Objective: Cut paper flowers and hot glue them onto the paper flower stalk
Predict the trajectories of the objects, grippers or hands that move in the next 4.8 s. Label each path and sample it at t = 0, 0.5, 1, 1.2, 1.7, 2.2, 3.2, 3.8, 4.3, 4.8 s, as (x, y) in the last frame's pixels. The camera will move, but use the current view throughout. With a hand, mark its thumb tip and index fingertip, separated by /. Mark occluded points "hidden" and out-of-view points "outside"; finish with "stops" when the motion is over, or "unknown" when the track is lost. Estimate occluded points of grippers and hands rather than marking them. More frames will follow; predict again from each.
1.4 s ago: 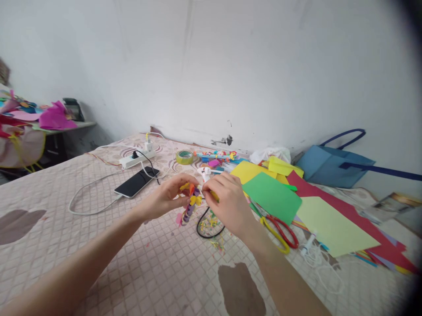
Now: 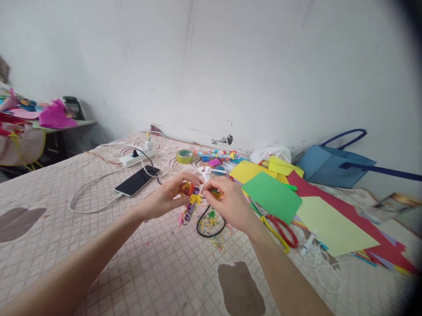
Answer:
purple paper flower stalk: (190, 206) (188, 209) (157, 214) (151, 215) (152, 220) (149, 213) (147, 210) (147, 210) (152, 213) (154, 219)
white hot glue gun: (206, 172) (206, 172) (206, 172) (206, 172) (205, 174) (202, 170) (192, 184) (192, 182) (196, 178) (191, 180)
string of yellow and green paper flowers: (216, 193) (215, 193) (194, 226) (194, 230) (195, 241) (195, 241) (195, 241) (195, 241) (195, 241) (192, 234)
left hand: (193, 198)/(200, 187) (192, 200)/(198, 178) (168, 198)/(179, 186) (164, 199)/(174, 187) (163, 205)/(174, 193) (158, 198)/(165, 190) (154, 195)/(164, 186) (155, 195)/(164, 187) (160, 200)/(168, 193) (164, 206)/(170, 197)
right hand: (208, 191)/(204, 197) (206, 192)/(204, 198) (189, 216)/(185, 221) (185, 213)/(184, 215) (202, 182)/(206, 182) (200, 180)/(206, 189) (192, 194)/(188, 187) (192, 192)/(188, 187) (196, 184)/(198, 184) (197, 249)/(197, 238)

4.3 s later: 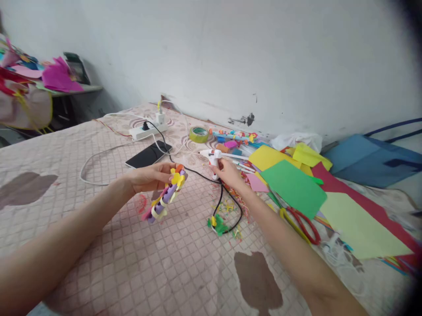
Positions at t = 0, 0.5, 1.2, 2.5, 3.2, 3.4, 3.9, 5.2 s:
purple paper flower stalk: (166, 194) (169, 201) (170, 203) (171, 206) (172, 212) (172, 214) (173, 218) (173, 220)
string of yellow and green paper flowers: (217, 224) (218, 225) (218, 220) (227, 234) (228, 234) (225, 232) (208, 209) (203, 221)
left hand: (176, 181)/(184, 173) (180, 187)/(186, 178) (182, 190)/(189, 181) (182, 192)/(189, 182) (184, 197)/(193, 185) (185, 200)/(194, 189) (186, 204)/(195, 191) (187, 207)/(196, 192)
right hand: (211, 166)/(213, 165) (214, 235)/(215, 225) (223, 218)/(223, 220) (237, 217)/(232, 220) (234, 216)/(234, 213) (228, 217)/(223, 215) (214, 196)/(211, 197) (203, 198)/(200, 199)

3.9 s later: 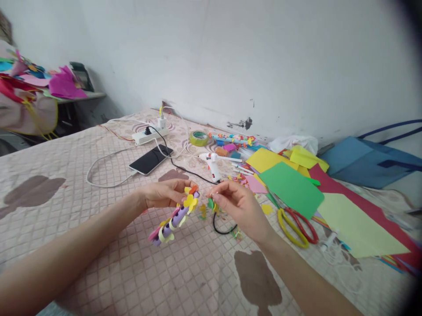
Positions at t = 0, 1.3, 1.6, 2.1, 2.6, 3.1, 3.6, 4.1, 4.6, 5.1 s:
string of yellow and green paper flowers: (209, 207) (204, 218) (204, 218) (203, 218) (197, 221) stops
right hand: (214, 196)/(211, 197) (204, 198)/(201, 199) (203, 195)/(201, 197) (202, 196)/(200, 199) (203, 198)/(200, 201) (215, 195)/(205, 198) (215, 207)/(200, 201) (215, 202)/(203, 200) (213, 203)/(200, 200) (210, 201)/(202, 199)

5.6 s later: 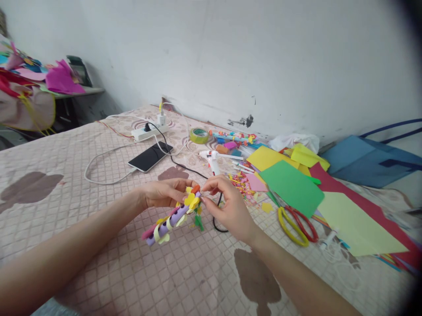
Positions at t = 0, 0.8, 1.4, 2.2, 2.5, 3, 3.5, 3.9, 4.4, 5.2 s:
purple paper flower stalk: (173, 218) (173, 218) (173, 219) (174, 217) (174, 216) (174, 216) (176, 215) (180, 214) (185, 217) (185, 216)
left hand: (190, 202)/(201, 192) (190, 203)/(200, 193) (189, 205)/(200, 194) (189, 202)/(199, 192) (190, 201)/(200, 191) (190, 201)/(199, 191) (191, 200)/(200, 190) (191, 200)/(201, 190) (193, 201)/(207, 186) (196, 194)/(204, 186)

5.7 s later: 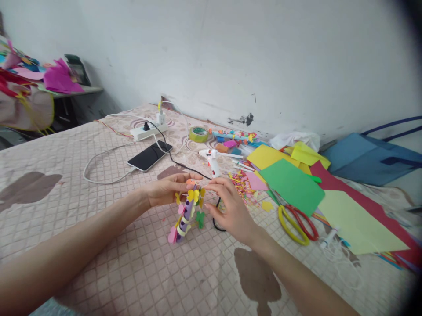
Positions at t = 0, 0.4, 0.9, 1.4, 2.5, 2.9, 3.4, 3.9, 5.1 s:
purple paper flower stalk: (186, 214) (187, 212) (185, 192) (240, 161) (265, 170) (262, 169) (269, 162) (272, 163) (250, 174)
left hand: (193, 188)/(201, 178) (194, 185)/(201, 177) (199, 167)/(204, 158) (256, 128)/(256, 122) (292, 136)/(277, 124) (283, 136)/(270, 124) (253, 138)/(246, 138) (243, 159)/(234, 171) (244, 176)/(241, 178)
right hand: (210, 204)/(203, 189) (214, 206)/(206, 202) (245, 203)/(243, 216) (270, 200)/(266, 215) (269, 197)/(261, 199) (259, 204)/(256, 201) (272, 194)/(267, 192) (270, 193)/(266, 190) (247, 204)/(246, 202)

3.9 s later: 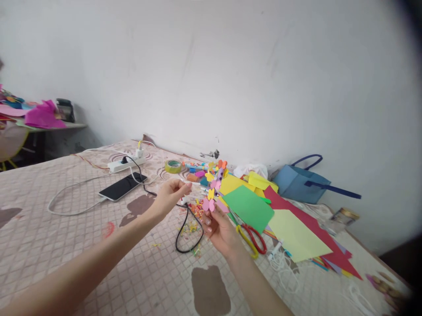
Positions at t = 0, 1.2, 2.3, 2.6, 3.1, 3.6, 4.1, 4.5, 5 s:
purple paper flower stalk: (214, 187) (200, 195) (202, 198) (201, 197) (204, 196) (208, 193) (204, 191) (202, 192) (201, 193)
left hand: (193, 184)/(189, 194) (194, 197)/(193, 198) (198, 202)/(199, 201) (193, 194)/(192, 198) (182, 185)/(178, 187) (147, 165)/(152, 163) (201, 205)/(196, 198) (199, 203)/(195, 199) (197, 201)/(194, 199)
right hand: (211, 208)/(212, 207) (197, 219)/(198, 218) (199, 219)/(198, 220) (199, 220)/(198, 220) (201, 219)/(201, 219) (205, 215)/(206, 215) (200, 217)/(202, 218) stops

